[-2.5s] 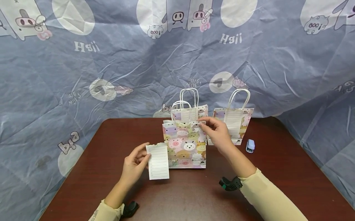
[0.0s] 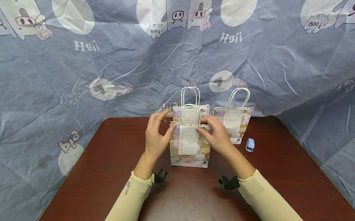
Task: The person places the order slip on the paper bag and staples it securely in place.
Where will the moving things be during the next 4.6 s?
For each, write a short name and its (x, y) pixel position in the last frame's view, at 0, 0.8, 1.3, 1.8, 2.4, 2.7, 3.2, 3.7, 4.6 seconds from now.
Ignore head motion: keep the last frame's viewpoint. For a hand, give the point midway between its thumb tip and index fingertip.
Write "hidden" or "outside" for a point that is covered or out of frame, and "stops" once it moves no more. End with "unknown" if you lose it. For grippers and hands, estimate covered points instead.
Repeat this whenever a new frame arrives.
left hand: (177, 118) (184, 125) (188, 130) stops
right hand: (202, 127) (202, 125) (203, 126) (203, 126) (203, 125) (203, 125) (218, 122) (239, 123) (258, 130)

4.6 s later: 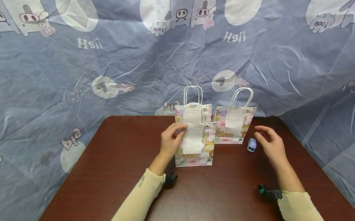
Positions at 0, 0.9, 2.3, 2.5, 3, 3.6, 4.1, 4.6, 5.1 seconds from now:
small light blue stapler: (252, 145) (252, 145) (252, 146) (252, 145) (259, 142) (259, 136) (254, 134) (249, 132) (237, 132)
right hand: (261, 131) (258, 139) (256, 142) (257, 141) (263, 139) (263, 134) (259, 133) (254, 131) (242, 132)

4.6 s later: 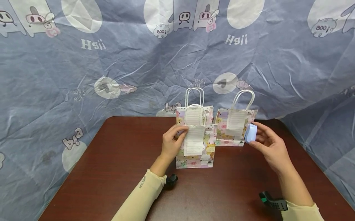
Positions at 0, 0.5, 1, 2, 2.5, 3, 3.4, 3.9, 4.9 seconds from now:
small light blue stapler: (251, 133) (239, 133) (225, 131) (200, 124) (196, 124) stops
right hand: (255, 133) (243, 134) (227, 134) (202, 125) (199, 125) (198, 126) stops

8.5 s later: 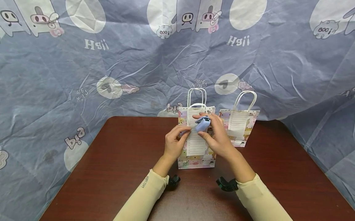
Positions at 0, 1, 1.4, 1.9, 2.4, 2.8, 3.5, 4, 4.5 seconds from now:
animal-print paper bag with white handles: (197, 147) (188, 141) (171, 131) (157, 128) (150, 127) (151, 128) (155, 130) stops
white order slip: (196, 141) (186, 134) (167, 125) (153, 122) (146, 121) (147, 123) (153, 125) stops
small light blue stapler: (202, 125) (225, 124) (236, 121) (259, 118) (268, 123) (265, 130) (257, 143) (255, 146) (255, 147)
left hand: (195, 130) (182, 122) (159, 113) (143, 111) (135, 112) (139, 114) (144, 116) stops
right hand: (201, 124) (224, 126) (241, 121) (265, 118) (276, 122) (273, 128) (264, 140) (262, 142) (261, 143)

